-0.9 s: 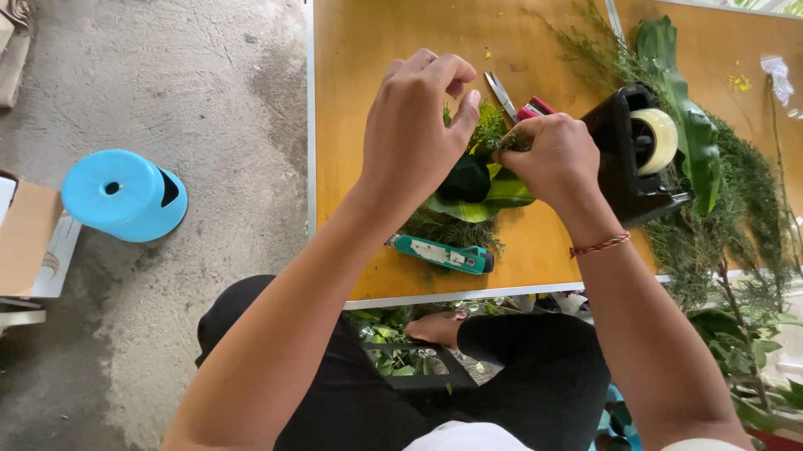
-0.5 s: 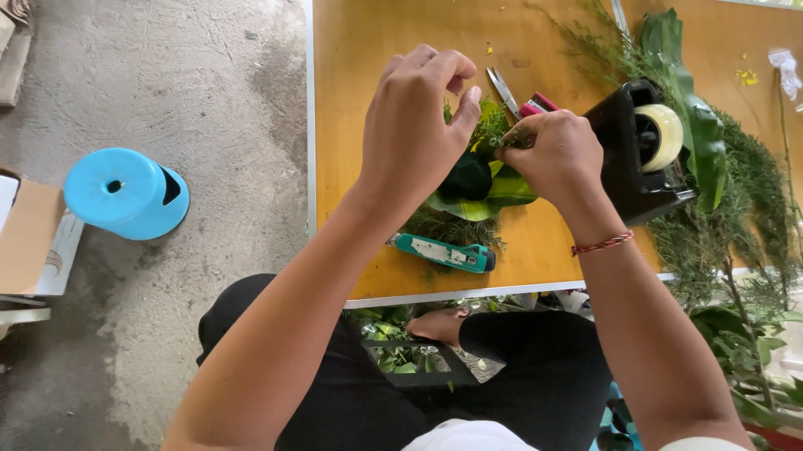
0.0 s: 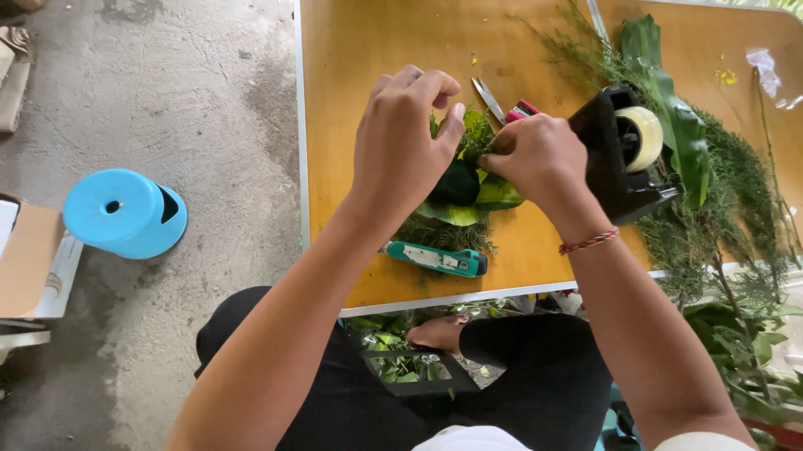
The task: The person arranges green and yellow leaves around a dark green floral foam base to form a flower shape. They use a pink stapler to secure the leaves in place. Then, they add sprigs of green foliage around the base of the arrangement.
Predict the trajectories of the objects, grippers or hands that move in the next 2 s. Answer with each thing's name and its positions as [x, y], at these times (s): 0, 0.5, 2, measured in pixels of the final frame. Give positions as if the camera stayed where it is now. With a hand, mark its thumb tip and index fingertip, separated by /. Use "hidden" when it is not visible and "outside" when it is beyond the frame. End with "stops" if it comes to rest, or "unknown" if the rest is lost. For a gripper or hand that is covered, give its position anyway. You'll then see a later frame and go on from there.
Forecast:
left hand: [455, 108]/[454, 96] [459, 144]/[457, 142] [474, 147]/[473, 145]
right hand: [485, 157]/[499, 154] [502, 157]/[499, 146] [435, 267]/[441, 241]

